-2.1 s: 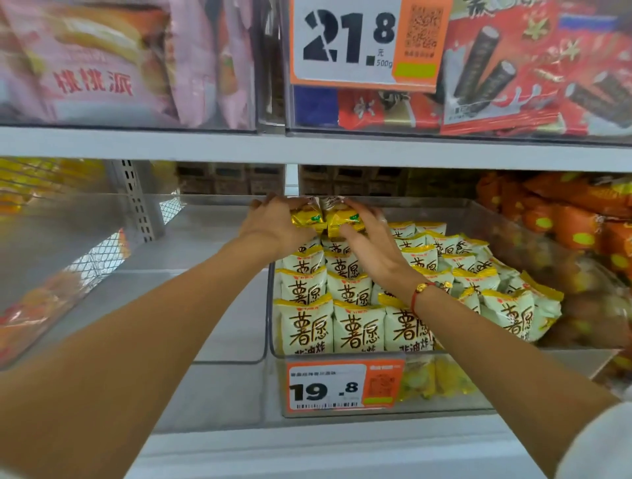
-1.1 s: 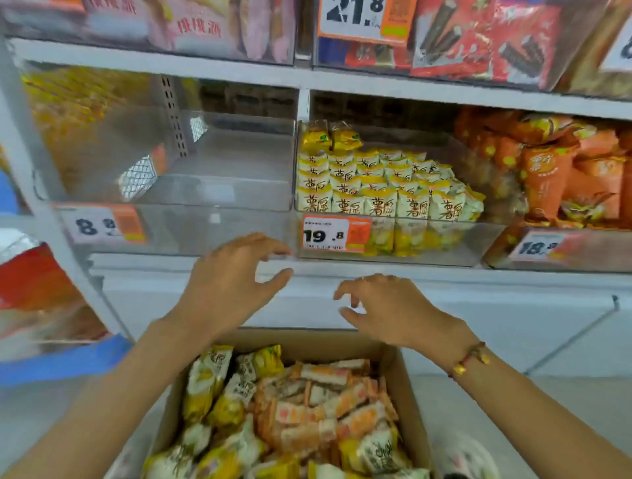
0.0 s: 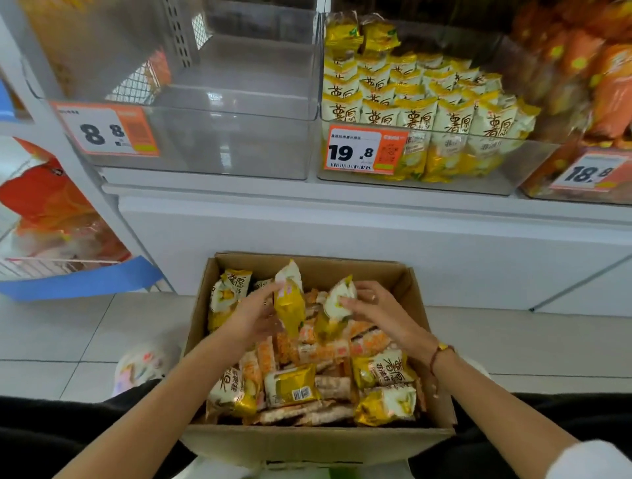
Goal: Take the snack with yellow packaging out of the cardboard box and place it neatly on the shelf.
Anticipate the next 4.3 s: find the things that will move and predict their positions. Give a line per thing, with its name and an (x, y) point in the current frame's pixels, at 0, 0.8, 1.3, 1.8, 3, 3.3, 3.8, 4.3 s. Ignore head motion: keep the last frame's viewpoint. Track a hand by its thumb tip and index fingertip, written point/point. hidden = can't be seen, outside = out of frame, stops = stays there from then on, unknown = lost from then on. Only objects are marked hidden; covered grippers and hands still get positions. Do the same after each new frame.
yellow snack packet: (288, 299) (292, 242) (307, 207) (347, 162) (366, 73) (363, 78) (432, 43) (419, 42)
yellow snack packet: (336, 306) (341, 215) (350, 197) (397, 180) (429, 77) (426, 78) (488, 42) (448, 41)
left hand: (286, 284)/(288, 293) (296, 232)/(304, 238) (324, 208)/(321, 195) (378, 151)/(377, 153) (390, 110)/(376, 66) (367, 107)/(382, 64) (429, 73)/(443, 17) (419, 59)/(419, 27)
right hand: (338, 299)/(347, 282) (338, 242)/(363, 209) (349, 225)/(360, 206) (400, 157)/(387, 129) (426, 76)/(426, 47) (431, 106)/(442, 45) (484, 40)/(502, 24) (438, 40)/(449, 42)

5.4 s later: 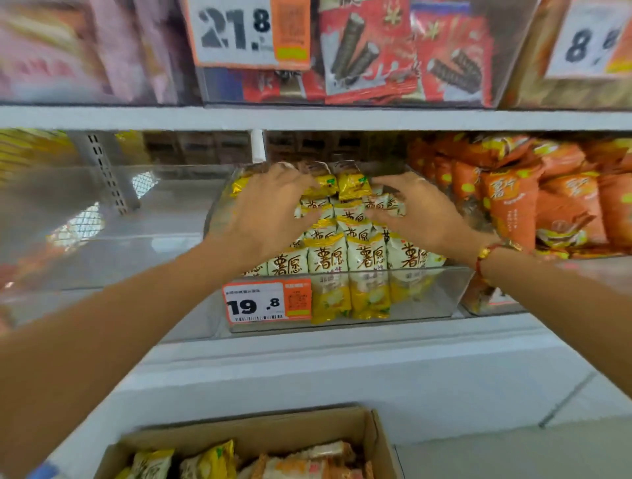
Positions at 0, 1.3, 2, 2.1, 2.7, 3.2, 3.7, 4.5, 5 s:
yellow snack packet: hidden outside outside outside outside (267, 363) (314, 202) (294, 218) (260, 199)
yellow snack packet: hidden outside outside outside (284, 462) (333, 311) (406, 185) (378, 171) (387, 181)
left hand: (324, 206)/(319, 181) outside outside outside outside/(231, 468) (282, 427)/(259, 320) (331, 242)/(321, 165) (308, 245)/(302, 183) (276, 239)/(270, 166)
right hand: (366, 209)/(372, 176) outside outside outside (298, 467)/(288, 457) (321, 338)/(324, 301) (393, 190)/(422, 173) (375, 175)/(392, 152) (325, 179)/(328, 160)

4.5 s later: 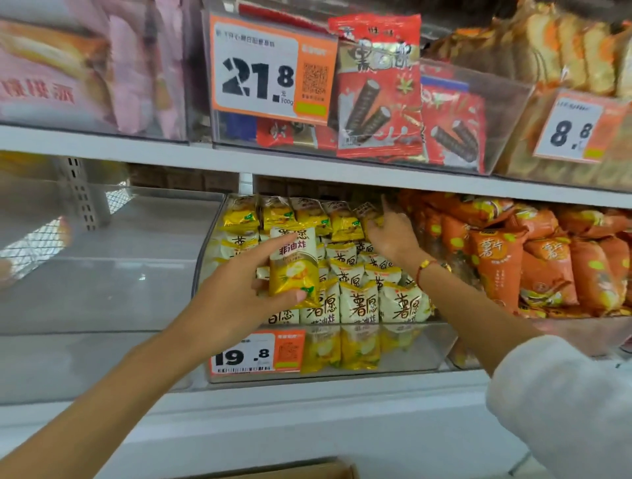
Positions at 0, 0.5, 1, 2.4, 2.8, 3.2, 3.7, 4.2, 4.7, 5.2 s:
yellow snack packet: (294, 267) (268, 253) (224, 251) (243, 247) stops
yellow snack packet: (370, 214) (378, 225) stops
left hand: (307, 295)/(305, 230) (283, 297)/(278, 216) (236, 282)/(231, 212) (176, 477)/(205, 458) outside outside outside outside outside outside
right hand: (368, 219)/(384, 198) (321, 220)/(324, 200) (273, 228)/(271, 201) outside/(262, 477) outside outside outside outside outside outside

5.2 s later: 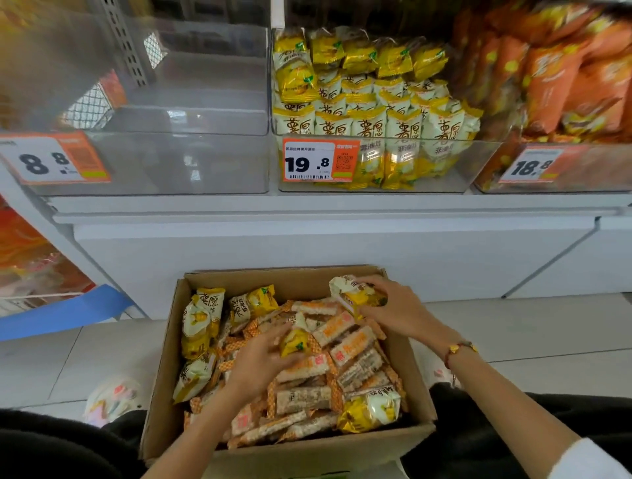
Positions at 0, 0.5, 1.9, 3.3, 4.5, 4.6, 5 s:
yellow snack packet: (294, 338) (337, 127) (334, 82) (335, 86) hidden hidden hidden
yellow snack packet: (355, 293) (419, 121) (369, 77) (369, 75) hidden hidden hidden
yellow snack packet: (195, 377) hidden hidden hidden (204, 375) (206, 372) (217, 333)
yellow snack packet: (253, 304) (253, 304) (253, 304) (253, 304) (245, 307) (259, 302) (270, 311)
left hand: (309, 357)/(296, 321) (354, 181)/(332, 100) (317, 78)/(322, 47) (332, 97)/(340, 48) (185, 402)/(192, 378) (197, 393)/(203, 372) (227, 333)/(228, 311)
right hand: (355, 307)/(350, 279) (402, 160)/(422, 123) (356, 96)/(345, 57) (362, 100)/(372, 52) (260, 325)/(254, 288) (263, 324)/(266, 290) (283, 319)/(284, 286)

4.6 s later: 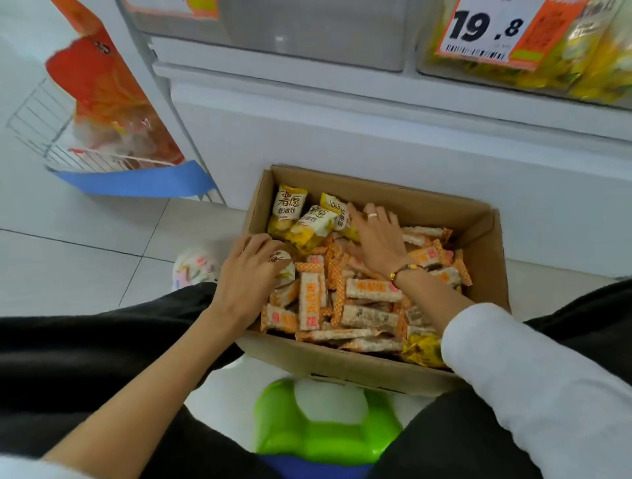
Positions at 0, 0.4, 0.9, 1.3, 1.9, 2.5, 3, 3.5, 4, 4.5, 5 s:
yellow snack packet: (282, 269) (307, 234) (382, 262) (380, 268) (384, 254) (425, 210) outside outside outside stops
yellow snack packet: (339, 214) (349, 226) (428, 259) (427, 261) (421, 265) (498, 200) outside outside outside outside outside
left hand: (273, 284)/(280, 268) (320, 237)/(323, 214) (368, 297)/(381, 281) (376, 287)/(372, 246) (397, 268)/(399, 251) (448, 225)/(429, 194) outside outside outside outside outside
right hand: (342, 237)/(351, 203) (364, 237)/(372, 204) (438, 261)/(440, 247) (421, 283)/(441, 248) (416, 288)/(436, 248) (502, 202)/(504, 178) outside outside outside outside outside

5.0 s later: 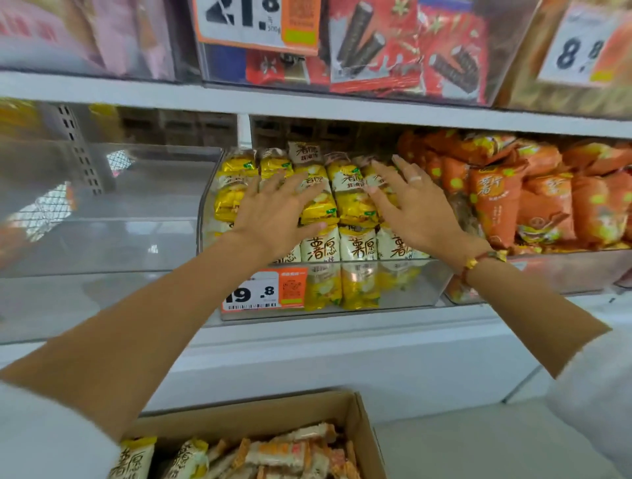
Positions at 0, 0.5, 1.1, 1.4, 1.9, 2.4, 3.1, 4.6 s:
yellow snack packet: (133, 460) (133, 460) (133, 460) (133, 460) (133, 460) (141, 464) (175, 472) (286, 238)
yellow snack packet: (188, 461) (188, 461) (188, 461) (188, 461) (188, 461) (188, 461) (234, 467) (318, 239)
left hand: (329, 223)/(324, 179) (313, 227)/(308, 192) (307, 218)/(309, 173) (323, 217)/(327, 184) (225, 313)/(237, 292) outside/(127, 477) outside/(147, 448) (272, 251)/(280, 223)
right hand: (372, 188)/(372, 165) (368, 225)/(365, 192) (364, 221)/(354, 185) (369, 217)/(367, 188) (320, 322)/(304, 318) outside/(218, 450) outside/(228, 446) (329, 251)/(312, 216)

